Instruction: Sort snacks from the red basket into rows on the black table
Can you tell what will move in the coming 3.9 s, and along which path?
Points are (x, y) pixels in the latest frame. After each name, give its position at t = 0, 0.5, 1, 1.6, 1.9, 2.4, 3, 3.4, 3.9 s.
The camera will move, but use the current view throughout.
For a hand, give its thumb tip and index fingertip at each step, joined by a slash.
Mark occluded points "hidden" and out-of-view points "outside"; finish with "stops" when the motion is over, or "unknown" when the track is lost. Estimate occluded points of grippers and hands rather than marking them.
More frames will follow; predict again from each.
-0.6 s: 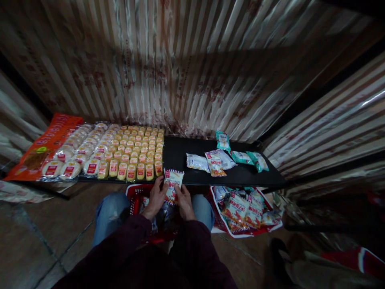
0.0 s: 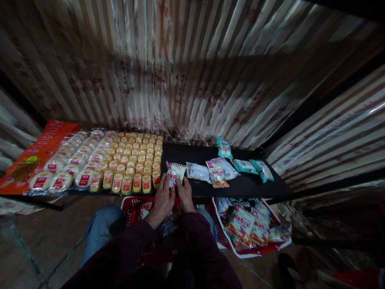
white and orange snack packet with striped edges: (175, 176) (175, 167) (175, 159) (174, 149) (174, 145) (171, 142) stops
left hand: (171, 189)/(170, 175) (170, 179)/(170, 167) (173, 171)/(171, 161) (174, 156)/(174, 152) (173, 151)/(174, 148) (172, 153)/(173, 146) (172, 152)/(172, 146) (172, 152)/(173, 147) (174, 159)/(176, 155)
right hand: (178, 177)/(177, 175) (176, 173)/(175, 169) (177, 162)/(177, 160) (178, 152)/(180, 147) (178, 147)/(180, 143) (176, 144)/(177, 141) (173, 144)/(174, 141) (173, 146)/(175, 143) (177, 153)/(175, 151)

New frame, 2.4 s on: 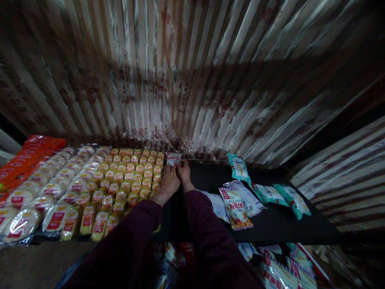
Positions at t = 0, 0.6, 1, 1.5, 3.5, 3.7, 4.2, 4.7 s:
white and orange snack packet with striped edges: hidden hidden hidden hidden outside (144, 288) (146, 280) outside
left hand: (174, 176)/(176, 166) (174, 174)/(175, 166) (174, 175)/(176, 167) (176, 187)/(179, 180) outside/(148, 285) outside/(145, 276) (139, 281)/(139, 276) (141, 286)/(140, 282)
right hand: (179, 163)/(180, 159) (175, 163)/(177, 159) (176, 165)/(178, 160) (181, 176)/(178, 173) unknown

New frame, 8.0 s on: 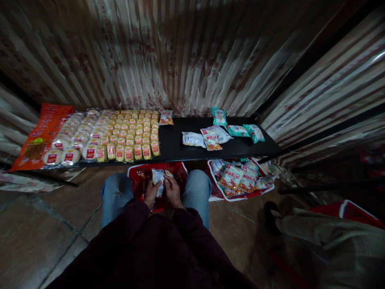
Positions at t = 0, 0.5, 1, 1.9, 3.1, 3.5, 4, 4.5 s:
white and orange snack packet with striped edges: (158, 181) (160, 183) (162, 182) (165, 181) (167, 179) (168, 178) (172, 170) (173, 150)
left hand: (162, 180)/(159, 179) (161, 181)/(159, 179) (159, 180)/(157, 178) (160, 181)/(159, 179) (161, 183)/(160, 178) (161, 177)/(162, 178) (168, 172)/(167, 172) (168, 155)/(167, 149)
right hand: (166, 181)/(162, 178) (168, 179)/(163, 181) (169, 179)/(166, 180) (171, 180)/(171, 176) (168, 180)/(169, 176) (172, 179)/(170, 176) (178, 172)/(174, 171) (180, 151)/(179, 149)

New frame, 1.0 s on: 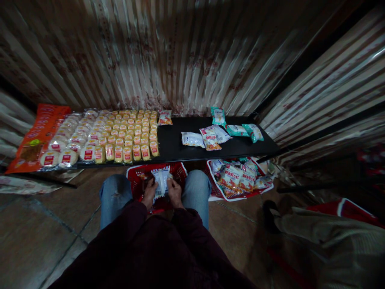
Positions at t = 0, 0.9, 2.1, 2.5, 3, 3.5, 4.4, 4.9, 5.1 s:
white and orange snack packet with striped edges: (161, 182) (164, 181) (166, 179) (167, 179) (171, 171) (172, 151) (170, 129) (169, 125) (168, 124)
left hand: (158, 181)/(156, 179) (159, 182)/(158, 179) (160, 183)/(160, 179) (160, 178)/(161, 179) (167, 172)/(166, 173) (167, 156)/(165, 149) (170, 138)/(168, 132) (171, 130)/(167, 126) (170, 129)/(165, 125)
right hand: (168, 179)/(165, 180) (170, 181)/(170, 176) (167, 180)/(168, 176) (171, 179)/(169, 177) (177, 173)/(173, 171) (179, 151)/(178, 149) (177, 131)/(178, 129) (175, 127)/(176, 124) (174, 126)/(174, 123)

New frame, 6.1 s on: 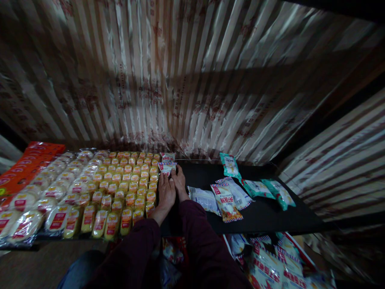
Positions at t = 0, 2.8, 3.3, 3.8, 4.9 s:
white and orange snack packet with striped edges: hidden (138, 276) (142, 282) (139, 286) outside
left hand: (171, 180)/(168, 174) (139, 257)/(136, 256) (145, 282)/(143, 268) outside/(141, 266) outside/(143, 282)
right hand: (174, 169)/(175, 165) (143, 263)/(143, 262) (154, 271)/(161, 252) (146, 280)/(148, 274) (147, 280)/(150, 269)

